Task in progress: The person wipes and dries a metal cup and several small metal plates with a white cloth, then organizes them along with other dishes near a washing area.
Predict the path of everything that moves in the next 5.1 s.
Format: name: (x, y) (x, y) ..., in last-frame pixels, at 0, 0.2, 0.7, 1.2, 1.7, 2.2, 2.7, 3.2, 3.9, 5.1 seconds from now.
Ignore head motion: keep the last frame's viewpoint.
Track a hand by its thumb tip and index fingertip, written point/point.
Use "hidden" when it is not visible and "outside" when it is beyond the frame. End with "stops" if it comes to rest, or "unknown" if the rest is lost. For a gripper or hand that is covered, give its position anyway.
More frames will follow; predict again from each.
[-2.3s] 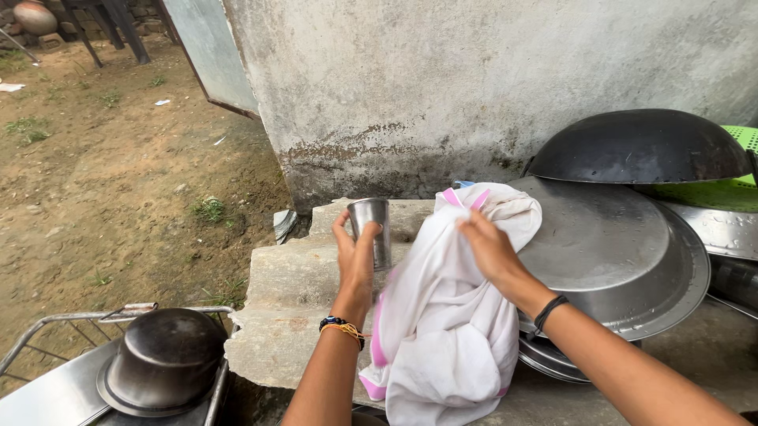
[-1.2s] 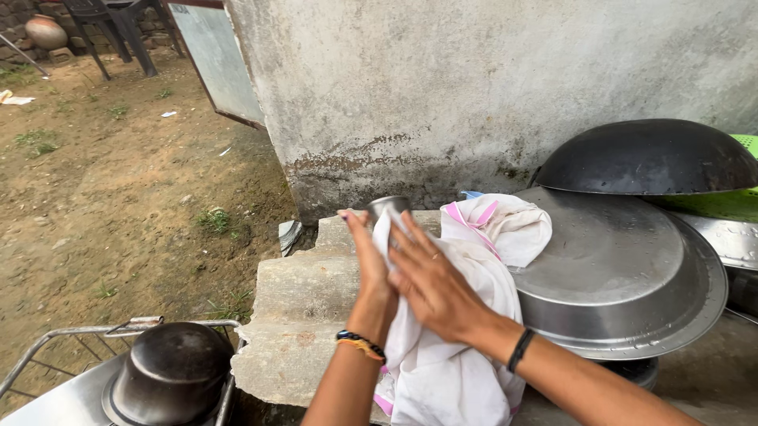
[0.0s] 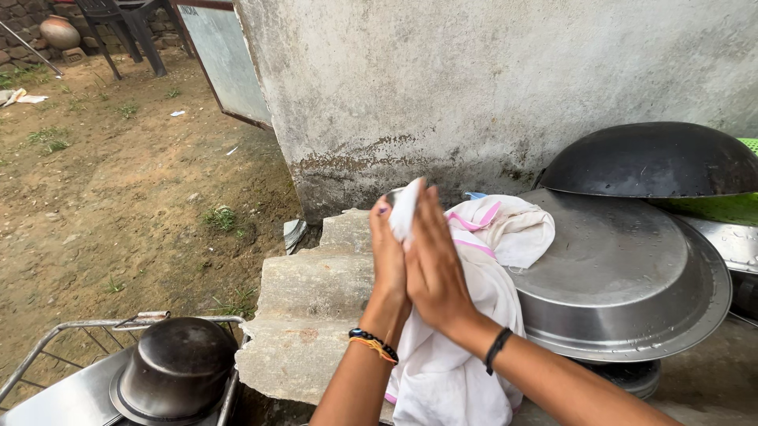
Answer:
steel tumbler cup: (396, 213) (418, 226) (406, 205) (385, 217) (397, 224) (407, 227) (380, 210) (386, 229) (370, 219) (377, 230)
left hand: (382, 209)/(394, 196) (394, 210)/(401, 195) (377, 203)/(407, 193) (351, 208)/(367, 195) (359, 204)/(400, 198) (386, 203)/(411, 198) (363, 213)/(389, 202) (360, 218)/(375, 207) (342, 213)/(387, 206) (339, 222)/(384, 207)
right hand: (412, 244)/(417, 194) (443, 208)/(446, 185) (407, 246)/(395, 205) (411, 253)/(411, 215) (415, 214)/(425, 185) (422, 203)/(433, 166) (396, 238)/(391, 201) (404, 263)/(410, 220) (392, 260)/(388, 212) (401, 251)/(401, 223)

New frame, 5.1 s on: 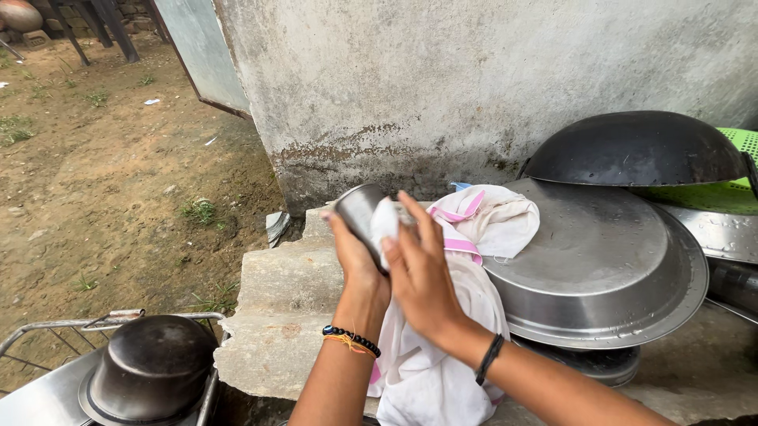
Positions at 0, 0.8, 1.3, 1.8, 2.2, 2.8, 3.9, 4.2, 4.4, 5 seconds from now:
steel tumbler cup: (364, 221) (357, 211) (350, 213) (341, 225) (381, 223) (387, 228) (368, 205) (386, 220) (365, 220) (355, 200)
white cloth with pink trim: (445, 308) (444, 309) (445, 305) (453, 303) (458, 313) (457, 315) (464, 309) (450, 310) (449, 308) (443, 316)
left hand: (325, 214)/(371, 198) (333, 202)/(377, 191) (323, 213)/(359, 203) (308, 227)/(324, 228) (359, 198)/(397, 187) (360, 207)/(393, 194) (342, 204)/(382, 195) (354, 188)/(385, 186) (330, 194)/(335, 200) (378, 182)/(314, 176)
right hand: (388, 242)/(388, 215) (381, 243)/(369, 206) (380, 259)/(364, 219) (373, 260)/(367, 225) (405, 202)/(407, 169) (412, 200)/(417, 164) (393, 244)/(378, 196) (415, 207)/(397, 198) (406, 229)/(381, 232) (393, 238)/(410, 273)

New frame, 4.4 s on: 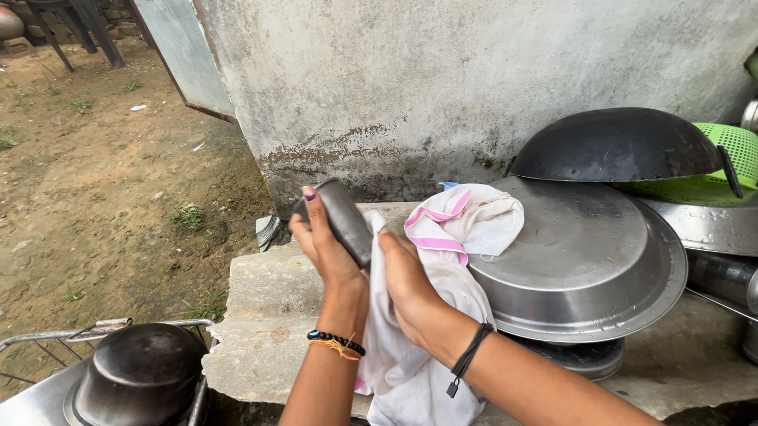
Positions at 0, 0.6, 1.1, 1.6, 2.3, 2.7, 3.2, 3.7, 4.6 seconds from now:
steel tumbler cup: (343, 222) (331, 203) (369, 203) (368, 208) (386, 218) (369, 212) (385, 211) (402, 231) (407, 232)
left hand: (307, 197)/(314, 203) (353, 184)/(290, 179) (380, 227)/(359, 178) (381, 230)/(400, 190) (389, 240)/(385, 189) (378, 243)/(399, 193) (397, 234)/(372, 187) (406, 261)/(410, 205) (432, 255)/(403, 201)
right hand: (384, 231)/(361, 234) (373, 239)/(392, 273) (435, 175)/(441, 165) (401, 228)/(392, 218) (423, 192)/(428, 182) (404, 218)/(418, 214) (430, 193)/(444, 179) (423, 218)/(421, 203) (426, 199)/(437, 167)

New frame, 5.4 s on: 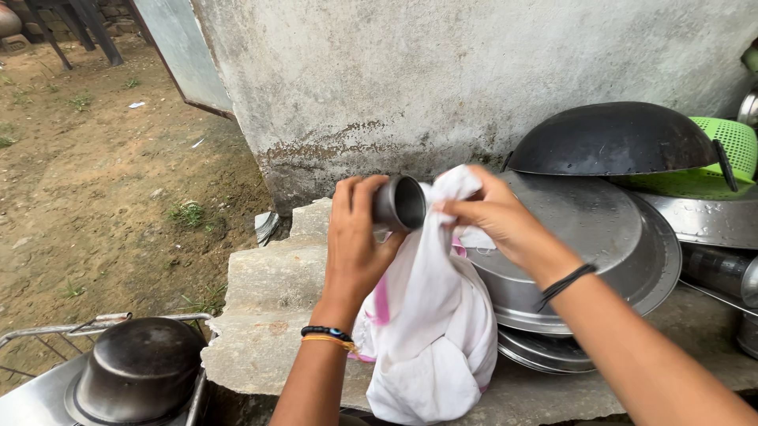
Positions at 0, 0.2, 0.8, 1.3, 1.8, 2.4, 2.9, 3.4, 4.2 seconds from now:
steel tumbler cup: (396, 204) (395, 206) (361, 202) (352, 204) (302, 241) (290, 223) (247, 188) (363, 230) (352, 243)
white cloth with pink trim: (431, 302) (432, 294) (430, 289) (429, 302) (424, 302) (422, 304) (426, 302) (423, 302) (422, 314)
left hand: (405, 233)/(381, 178) (399, 236)/(386, 182) (375, 219)/(348, 174) (374, 209)/(351, 166) (271, 229)/(312, 234) (275, 209)/(265, 223) (284, 193)/(219, 197) (370, 218)/(350, 219) (326, 194)/(343, 216)
right hand: (437, 209)/(438, 185) (429, 193)/(444, 157) (428, 194)/(449, 166) (401, 206)/(392, 192) (419, 204)/(411, 193) (415, 209)/(405, 198) (420, 208)/(411, 196) (425, 203)/(420, 190) (385, 278)/(359, 246)

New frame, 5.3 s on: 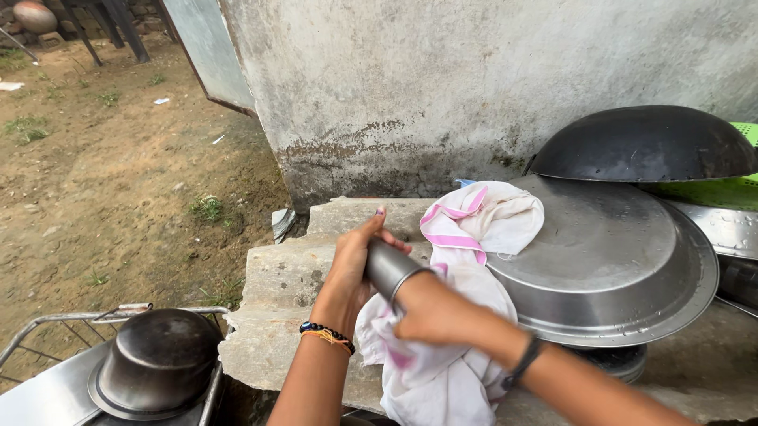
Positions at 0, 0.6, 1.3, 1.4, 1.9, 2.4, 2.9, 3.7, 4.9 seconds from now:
steel tumbler cup: (390, 270) (403, 296) (402, 269) (397, 265) (365, 254) (383, 248) (393, 245) (394, 247) (396, 224)
white cloth with pink trim: (448, 308) (464, 298) (459, 301) (458, 299) (479, 284) (458, 310) (456, 314) (450, 311) (454, 299)
left hand: (380, 211)/(385, 236) (400, 232)/(396, 252) (379, 207)/(384, 232) (370, 207)/(376, 230) (335, 203)/(338, 224) (337, 190)/(354, 217) (360, 193)/(377, 214) (347, 183)/(372, 214) (365, 188)/(360, 194)
right hand: (399, 324)/(394, 302) (403, 330)/(387, 296) (410, 321)/(407, 293) (417, 310)/(402, 286) (472, 221)/(469, 178) (431, 245)/(424, 227) (436, 238)/(426, 212) (426, 259)/(416, 242) (454, 238)/(444, 184)

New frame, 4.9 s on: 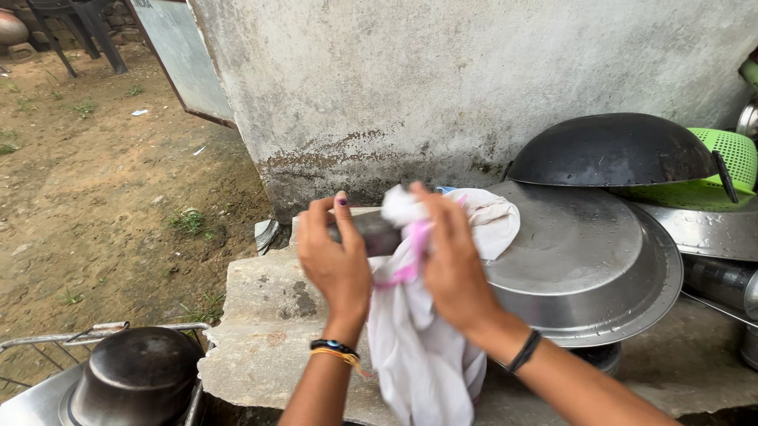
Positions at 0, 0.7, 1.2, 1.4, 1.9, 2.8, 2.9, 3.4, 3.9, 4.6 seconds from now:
steel tumbler cup: (372, 234) (386, 253) (366, 241) (353, 236) (201, 302) (205, 405) (208, 405) (219, 405) (220, 400) (216, 411)
white cloth with pink trim: (426, 308) (433, 310) (438, 322) stops
left hand: (341, 199)/(336, 205) (379, 216)/(369, 189) (351, 202)/(331, 205) (355, 217)/(325, 205) (144, 300)/(156, 292) outside outside outside outside outside
right hand: (429, 246)/(417, 194) (427, 280)/(409, 280) (414, 269)/(406, 206) (363, 273)/(362, 218) (197, 329)/(207, 266) outside/(205, 368) outside/(206, 367) outside/(217, 367) outside/(219, 362) outside/(213, 375)

